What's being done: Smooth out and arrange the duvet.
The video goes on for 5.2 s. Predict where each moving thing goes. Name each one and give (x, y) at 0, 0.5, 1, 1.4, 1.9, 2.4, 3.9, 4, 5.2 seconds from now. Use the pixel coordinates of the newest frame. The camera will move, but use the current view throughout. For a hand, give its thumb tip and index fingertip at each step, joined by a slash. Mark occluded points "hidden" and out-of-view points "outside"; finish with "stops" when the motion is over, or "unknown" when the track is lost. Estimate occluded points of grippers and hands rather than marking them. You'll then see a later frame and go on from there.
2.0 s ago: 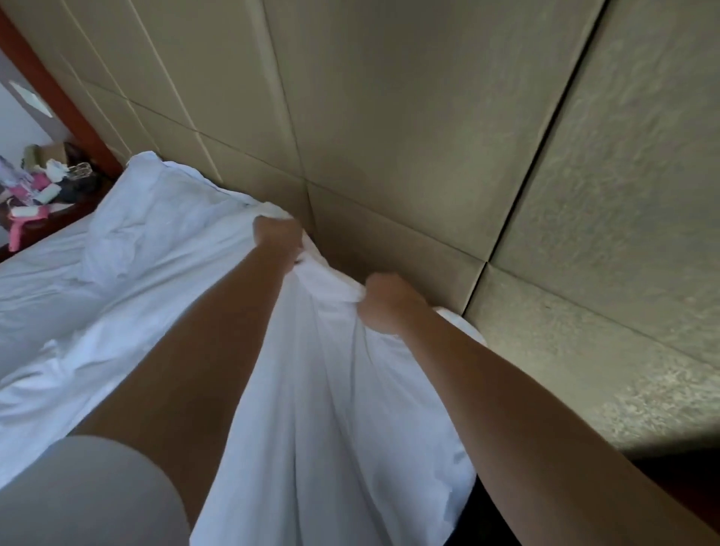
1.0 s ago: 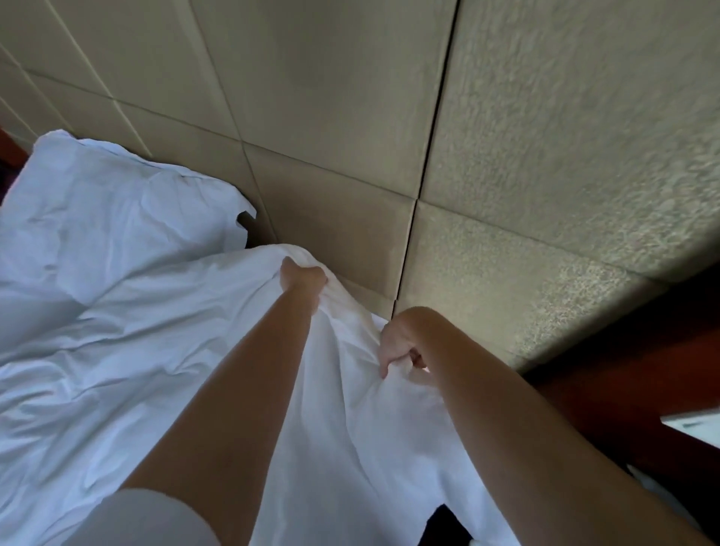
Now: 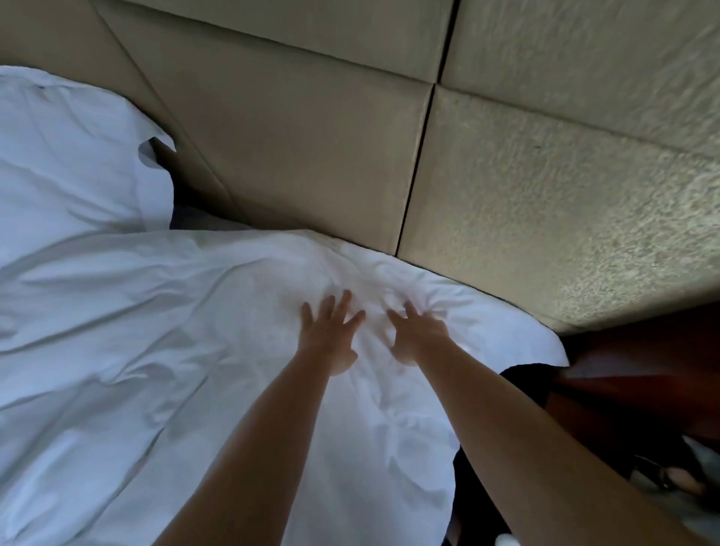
white duvet: (202, 388) (139, 493) outside outside outside outside hidden hidden hidden
left hand: (354, 346)/(362, 304) (298, 512)/(294, 452) outside outside outside unknown
right hand: (398, 346)/(389, 302) (350, 492)/(354, 431) outside outside outside unknown

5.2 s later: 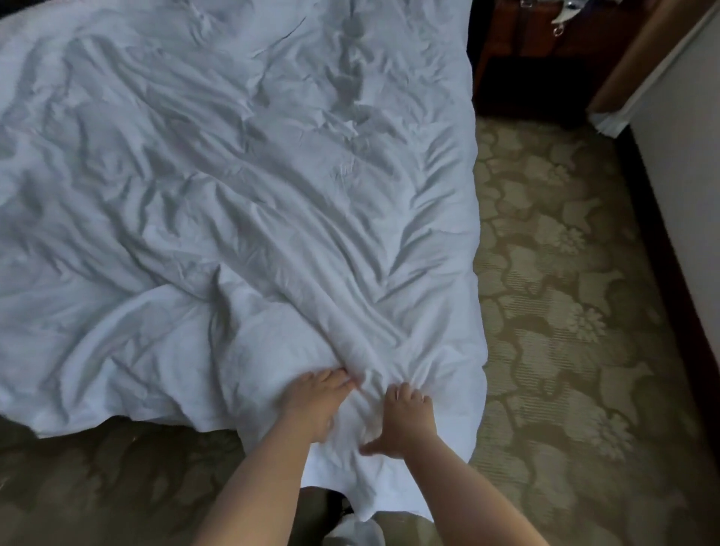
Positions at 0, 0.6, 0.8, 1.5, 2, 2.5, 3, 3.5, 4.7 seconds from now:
white duvet: (248, 180) (252, 204) (259, 213) (224, 198) (215, 215) (222, 259) (229, 245) (232, 240) (226, 281)
left hand: (333, 413)/(362, 371) (338, 444)/(365, 375) (345, 403)/(372, 368) (313, 399)/(324, 393) (322, 441)/(329, 423) (321, 457)/(340, 430) (327, 447)/(352, 402) (302, 435)/(313, 419) (296, 492)/(314, 477)
right hand: (362, 446)/(395, 382) (413, 406)/(403, 394) (424, 403)/(413, 390) (350, 446)/(378, 402) (404, 462)/(393, 443) (416, 478)/(401, 453) (420, 480)/(407, 453) (363, 482)/(386, 429) (434, 497)/(416, 470)

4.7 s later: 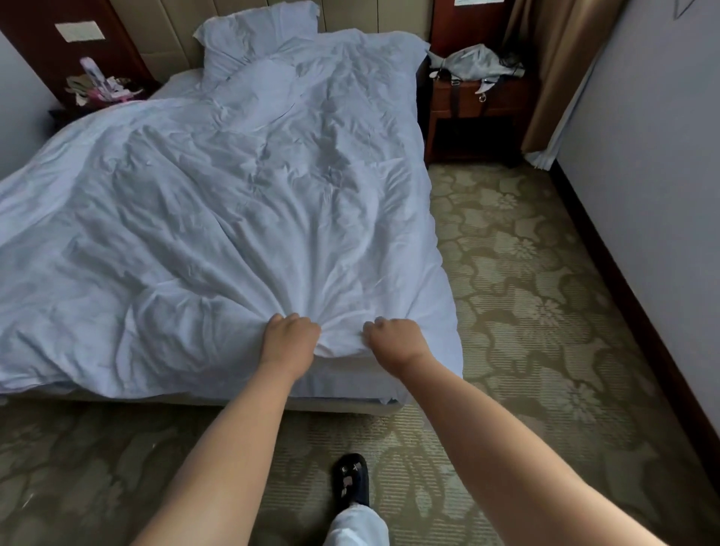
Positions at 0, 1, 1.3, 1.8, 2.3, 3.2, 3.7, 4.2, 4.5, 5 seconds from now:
white duvet: (259, 203) (238, 205) (241, 205) (245, 216) (235, 207) (187, 209) (183, 206) (188, 212) (178, 208) (165, 205)
left hand: (299, 332)/(310, 332) (301, 344)/(314, 344) (303, 336)/(311, 327) (304, 366)/(315, 357) (263, 337)/(278, 321) (182, 336)/(207, 316) (157, 334)/(187, 300) unknown
right hand: (382, 331)/(373, 325) (381, 363)/(380, 355) (380, 342)/(378, 332) (365, 390)/(366, 370) (339, 347)/(327, 332) (249, 341)/(248, 325) (192, 343)/(209, 314) (201, 335)/(207, 322) (189, 315)/(193, 317) (172, 313)/(179, 314)

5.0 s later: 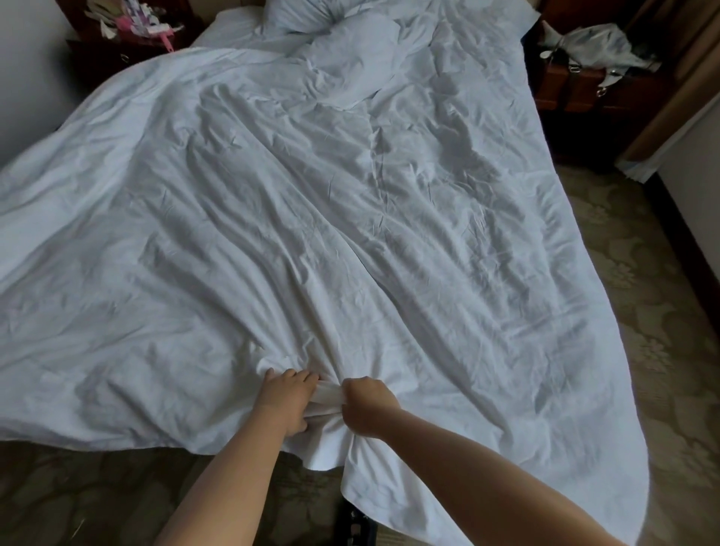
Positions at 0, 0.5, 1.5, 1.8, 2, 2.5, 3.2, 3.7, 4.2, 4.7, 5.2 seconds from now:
white duvet: (321, 231) (321, 231) (319, 234) (309, 247) (294, 260) (245, 251) (192, 233) (117, 268) (125, 269) (107, 240) (71, 252)
left hand: (306, 415)/(319, 368) (314, 389)/(322, 377) (255, 435)/(282, 419) (237, 418)/(258, 404) (203, 435)/(228, 417) (145, 414)/(196, 369) (111, 366)/(119, 372) outside/(23, 425) outside/(11, 406) outside/(7, 342) outside
right hand: (348, 396)/(348, 392) (348, 397)/(348, 396) (357, 439)/(357, 419) (358, 446)/(354, 428) (339, 465)/(333, 439) (209, 432)/(232, 381) (153, 391)/(162, 384) (59, 460)/(88, 443) (36, 467)/(63, 430) outside/(22, 346) outside

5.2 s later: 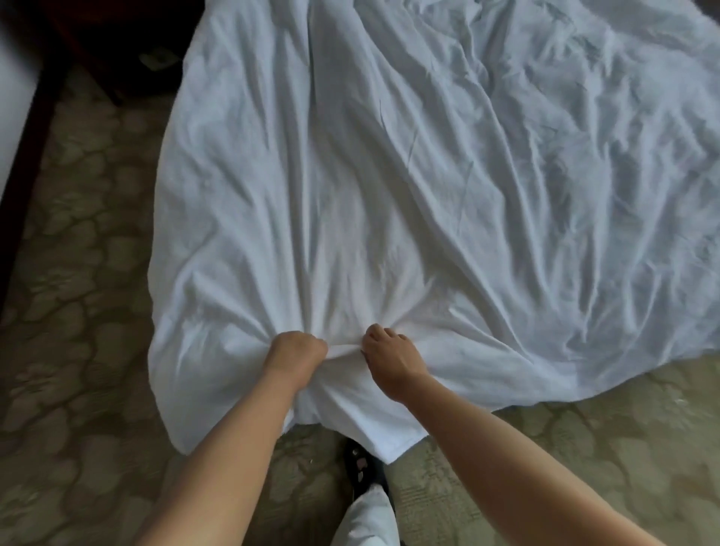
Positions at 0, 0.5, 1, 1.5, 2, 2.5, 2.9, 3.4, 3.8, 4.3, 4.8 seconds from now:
white duvet: (428, 180) (482, 191) (389, 181) (343, 178) (343, 167) (293, 130) (289, 99) (311, 43) (342, 28) outside outside
left hand: (297, 350)/(308, 346) (233, 394)/(245, 389) (185, 361)/(215, 325) (185, 295)/(181, 285) (155, 320)/(166, 310) (150, 200)/(162, 202) (160, 138)/(172, 144) (184, 51)/(196, 61) (212, 38)/(226, 44) outside (266, 3)/(266, 2)
right hand: (369, 345)/(363, 343) (330, 405)/(328, 391) (259, 372)/(270, 338) (238, 323)/(248, 319) (226, 311)/(226, 299) (179, 181)/(214, 171) (191, 196)/(201, 200) (204, 63)/(235, 41) (240, 61)/(246, 75) outside outside

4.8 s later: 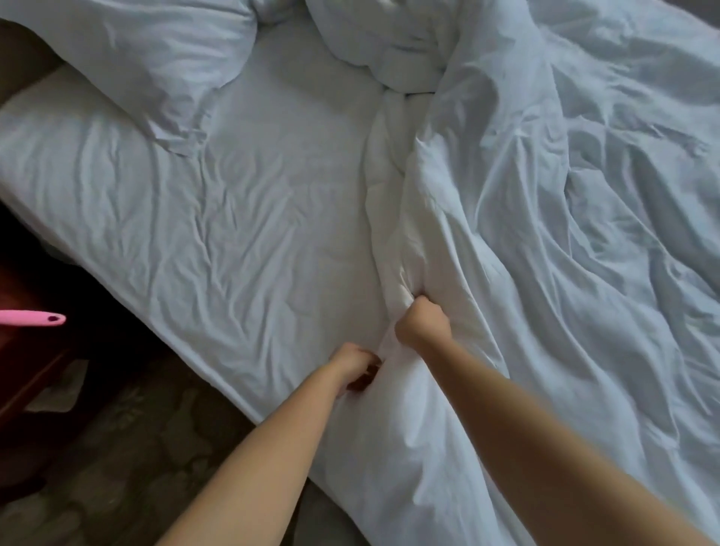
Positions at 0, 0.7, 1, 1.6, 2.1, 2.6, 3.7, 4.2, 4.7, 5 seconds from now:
white duvet: (562, 270) outside outside outside outside outside outside outside outside hidden
left hand: (375, 364)/(383, 370) (566, 456)/(558, 467) (611, 503)/(614, 497) (547, 488)/(537, 447) (483, 454)/(465, 429) (518, 446)/(536, 460) outside outside (229, 526)/outside unknown
right hand: (409, 323)/(417, 309) (671, 384)/(675, 390) outside (618, 494)/(618, 426) (561, 534)/(560, 420) (615, 474)/(596, 467) (579, 512)/(560, 543) outside outside/(440, 538) outside/(318, 457)

